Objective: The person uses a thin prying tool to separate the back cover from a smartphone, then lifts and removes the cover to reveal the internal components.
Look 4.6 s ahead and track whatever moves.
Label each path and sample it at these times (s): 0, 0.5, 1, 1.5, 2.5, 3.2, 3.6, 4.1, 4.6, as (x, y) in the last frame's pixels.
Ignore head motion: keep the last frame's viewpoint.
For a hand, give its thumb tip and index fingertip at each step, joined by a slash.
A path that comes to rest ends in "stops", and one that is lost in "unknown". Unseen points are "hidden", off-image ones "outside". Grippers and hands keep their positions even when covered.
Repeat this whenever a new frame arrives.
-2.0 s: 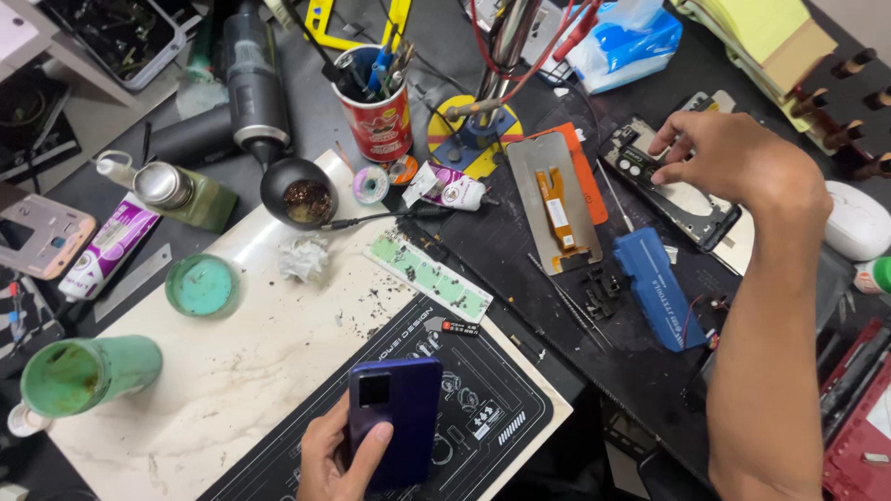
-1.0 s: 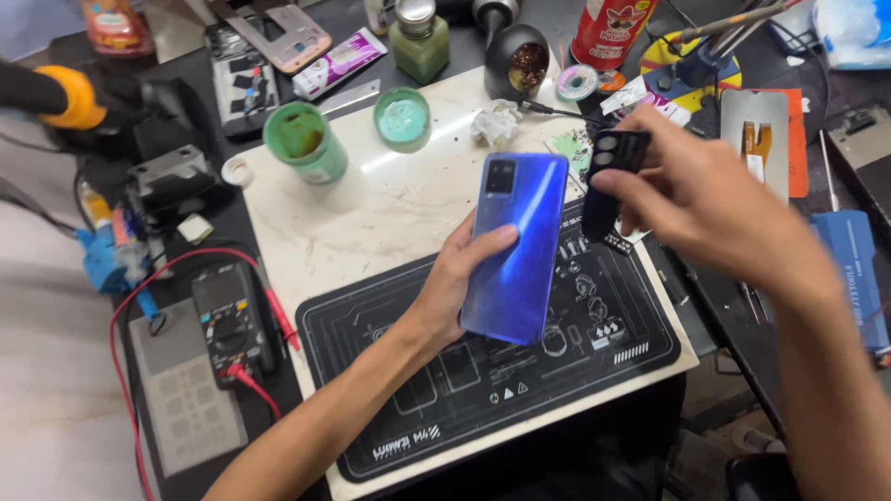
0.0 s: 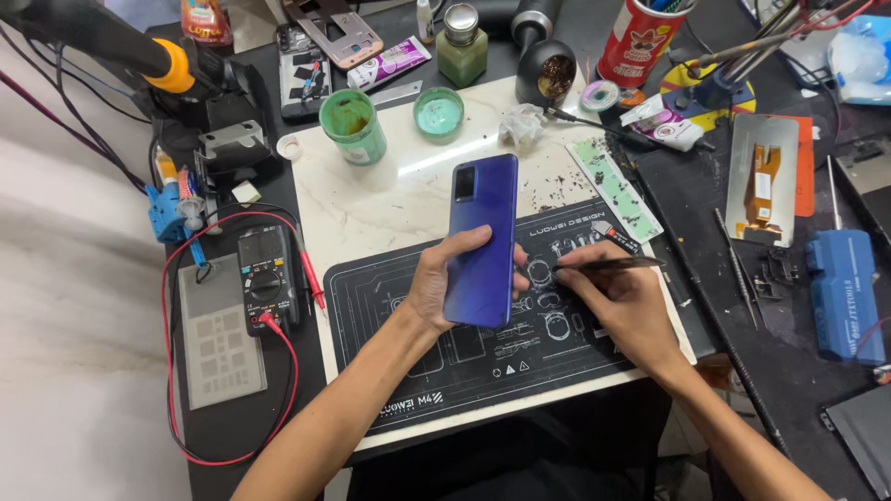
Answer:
thin metal pry tool with black handle: (613, 264) (600, 284) (612, 271) (617, 285) (609, 288) (604, 276) (604, 279) (601, 283) (592, 289)
left hand: (483, 228)/(512, 243) (486, 236)/(517, 243) (490, 232)/(516, 236) (491, 229)/(514, 230) (489, 226)/(510, 223) (491, 230)/(515, 233) stops
right hand: (565, 280)/(563, 265) (556, 284)/(552, 268) (561, 279)/(561, 262) (563, 288)/(570, 279) (553, 293)/(557, 281) (551, 286)/(541, 283) (548, 293)/(543, 293) (545, 299)/(540, 300) (537, 306)/(536, 307)

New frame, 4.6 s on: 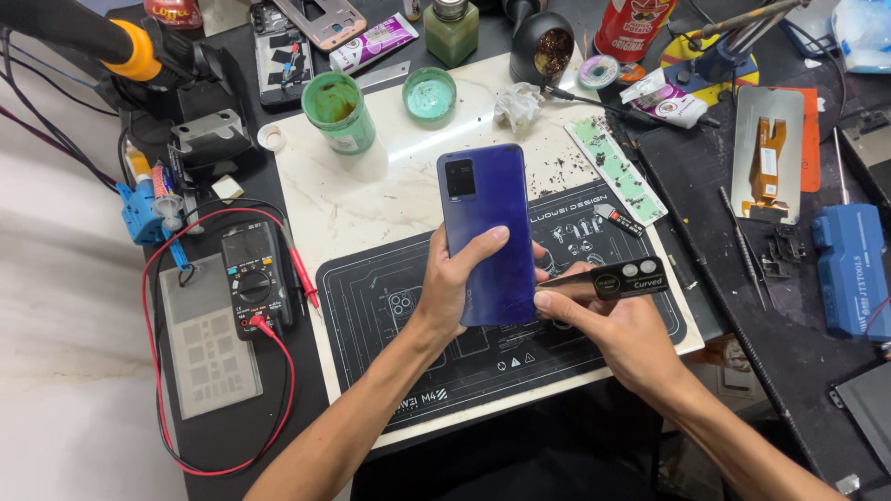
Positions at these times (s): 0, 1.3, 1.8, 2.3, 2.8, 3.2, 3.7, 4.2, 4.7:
blue smartphone: (487, 235) (467, 230) (457, 229) (465, 230) stops
thin metal pry tool with black handle: (603, 283) (603, 280) (629, 214) outside outside outside (449, 54) (445, 69) outside
green dispenser bottle with metal flip cap: (451, 29) (451, 29) (451, 29) (451, 29) (451, 34) (472, 54) (475, 91) (482, 96) (491, 83)
left hand: (502, 233)/(521, 227) (477, 222)/(500, 214) (465, 213)/(476, 209) (473, 214)/(478, 205) stops
right hand: (545, 302)/(543, 303) (553, 294)/(545, 291) (582, 230)/(571, 221) outside (444, 29)/outside (470, 51)/(497, 1) (481, 81)/(496, 37) (487, 83)/(489, 37) (489, 9)/outside

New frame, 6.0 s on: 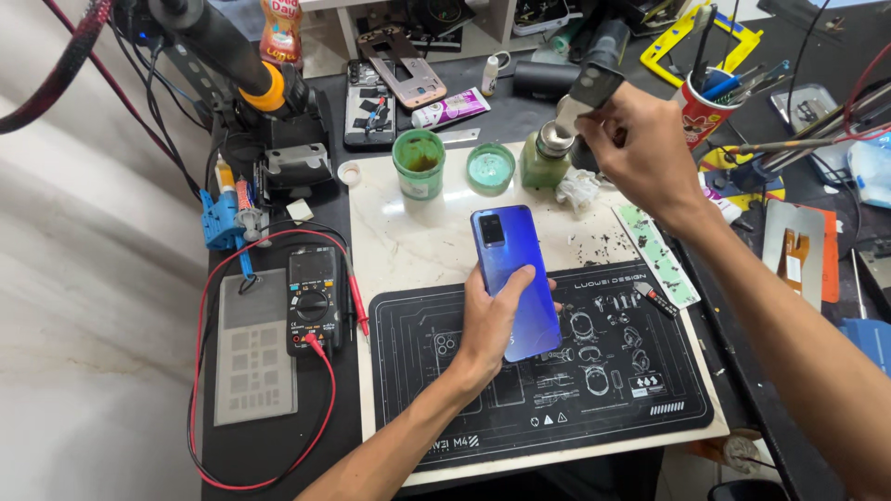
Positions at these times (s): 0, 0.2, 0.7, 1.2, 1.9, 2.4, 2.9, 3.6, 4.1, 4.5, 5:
blue smartphone: (517, 281) (517, 283) (516, 281) (505, 274) (501, 263) (499, 262) (498, 263) (482, 255) (479, 256) stops
thin metal pry tool with black handle: (585, 97) (577, 102) (587, 90) (630, 156) (634, 278) (633, 276) (625, 275) (600, 294) (594, 322) (576, 328) (586, 311)
left hand: (530, 267)/(534, 260) (531, 266)/(535, 261) (530, 266)/(532, 260) (516, 260)/(527, 258) (513, 251)/(525, 247) (510, 252)/(525, 246) (509, 251)/(524, 245) (488, 242)/(506, 237) (486, 244)/(501, 238) (483, 241)/(497, 231) (480, 244)/(494, 234)
right hand: (583, 120)/(585, 100) (579, 122)/(576, 100) (583, 117)/(582, 101) (589, 191)/(592, 177) (584, 298)/(580, 283) (584, 293)/(578, 283) (582, 292)/(565, 287) (560, 307)/(542, 314) (546, 322)/(539, 316) (530, 327)/(522, 322) (548, 313)/(535, 314)

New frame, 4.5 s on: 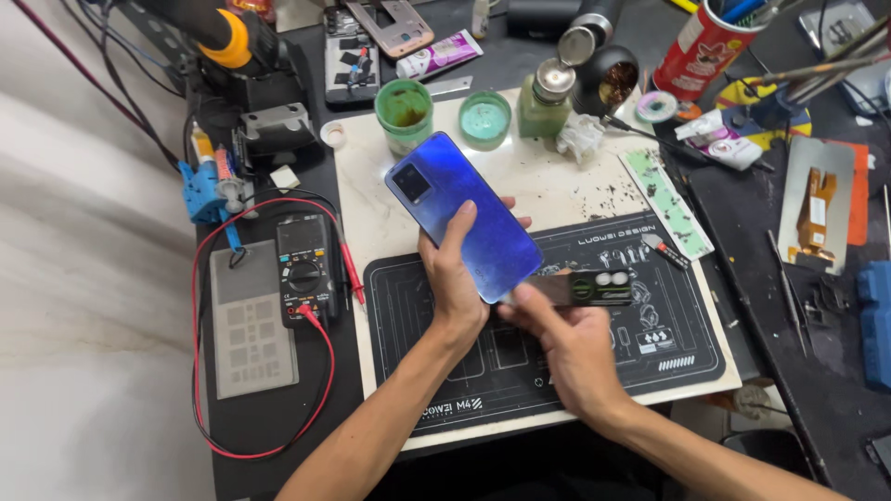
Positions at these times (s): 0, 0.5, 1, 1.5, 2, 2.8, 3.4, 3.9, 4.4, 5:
blue smartphone: (462, 217) (462, 219) (467, 221) (465, 223) (463, 221) (461, 220) (466, 218) (585, 226) (581, 261) (543, 264)
thin metal pry tool with black handle: (574, 289) (585, 271) (581, 275) (577, 273) (576, 272) (570, 266) (578, 263) (756, 115) (655, 189) (682, 263)
left hand: (470, 203)/(486, 191) (467, 206)/(483, 195) (472, 208)/(488, 197) (471, 208)/(485, 196) (471, 208)/(486, 197) (469, 206)/(484, 195) (455, 205)/(487, 193) (490, 225)/(529, 229) (583, 284)/(572, 235) (584, 290)/(532, 212)
right hand: (525, 290)/(518, 286) (544, 276)/(531, 277) (531, 286)/(525, 285) (530, 285)/(520, 287) (530, 284)/(521, 290) (532, 283)/(518, 289) (538, 277)/(525, 276) (687, 189)/(697, 158) (637, 240)/(658, 236) (609, 267)/(609, 249)

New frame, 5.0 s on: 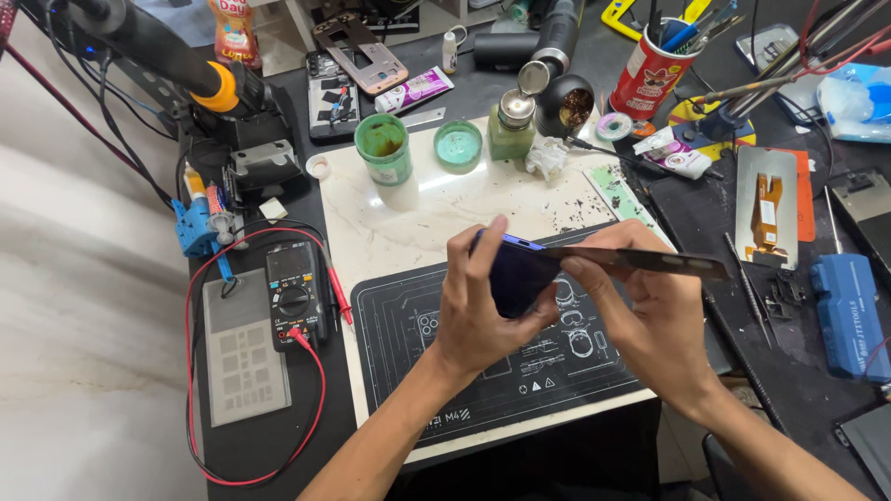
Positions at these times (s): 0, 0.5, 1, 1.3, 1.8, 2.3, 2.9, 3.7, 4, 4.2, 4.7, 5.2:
blue smartphone: (515, 271) (510, 272) (515, 270) (514, 268) (514, 265) (523, 287) (529, 294) (519, 288) stops
thin metal pry tool with black handle: (638, 260) (645, 272) (640, 282) (646, 283) (623, 294) (662, 318) (645, 332) (623, 354) (608, 354) (590, 355) (598, 357) (587, 357)
left hand: (557, 294)/(500, 223) (550, 292)/(534, 251) (532, 299)/(546, 257) (539, 294)/(547, 259) (534, 291)/(539, 262) (560, 295)/(529, 279) (558, 303)/(547, 282) (542, 292)/(533, 286) (540, 292)/(531, 287) (546, 292)/(534, 288) (551, 302)/(537, 286) (558, 308)/(538, 287)
right hand: (574, 269)/(573, 253) (577, 282)/(573, 265) (565, 288)/(567, 263) (567, 288)/(570, 274) (561, 304)/(557, 285) (579, 320)/(581, 298) (569, 323)/(568, 303) (550, 331)/(559, 320) (542, 333)/(550, 326) (533, 339)/(538, 331) stops

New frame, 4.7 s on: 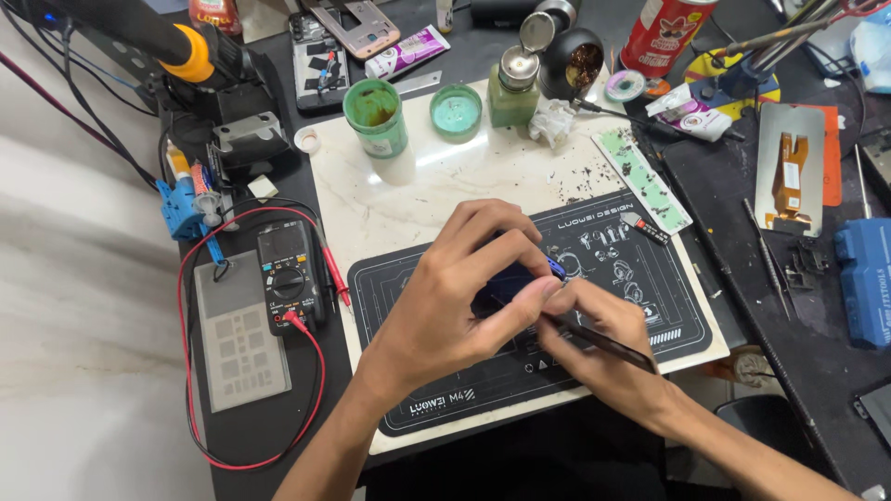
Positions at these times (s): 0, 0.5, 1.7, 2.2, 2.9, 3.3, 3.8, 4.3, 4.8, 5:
thin metal pry tool with black handle: (601, 342) (591, 342) (589, 342) (586, 341) (623, 347) (636, 349) (594, 346) stops
left hand: (549, 291)/(533, 273) (557, 296)/(535, 275) (560, 296)/(536, 274) (558, 292)/(536, 274) (552, 295)/(531, 270) (563, 303)/(532, 269) (566, 297)/(533, 268) stops
right hand: (537, 324)/(550, 314) (535, 323)/(544, 314) (535, 325)/(542, 311) (533, 325)/(542, 320) (548, 323)/(558, 323) (556, 318)/(562, 312) (534, 326)/(539, 317) stops

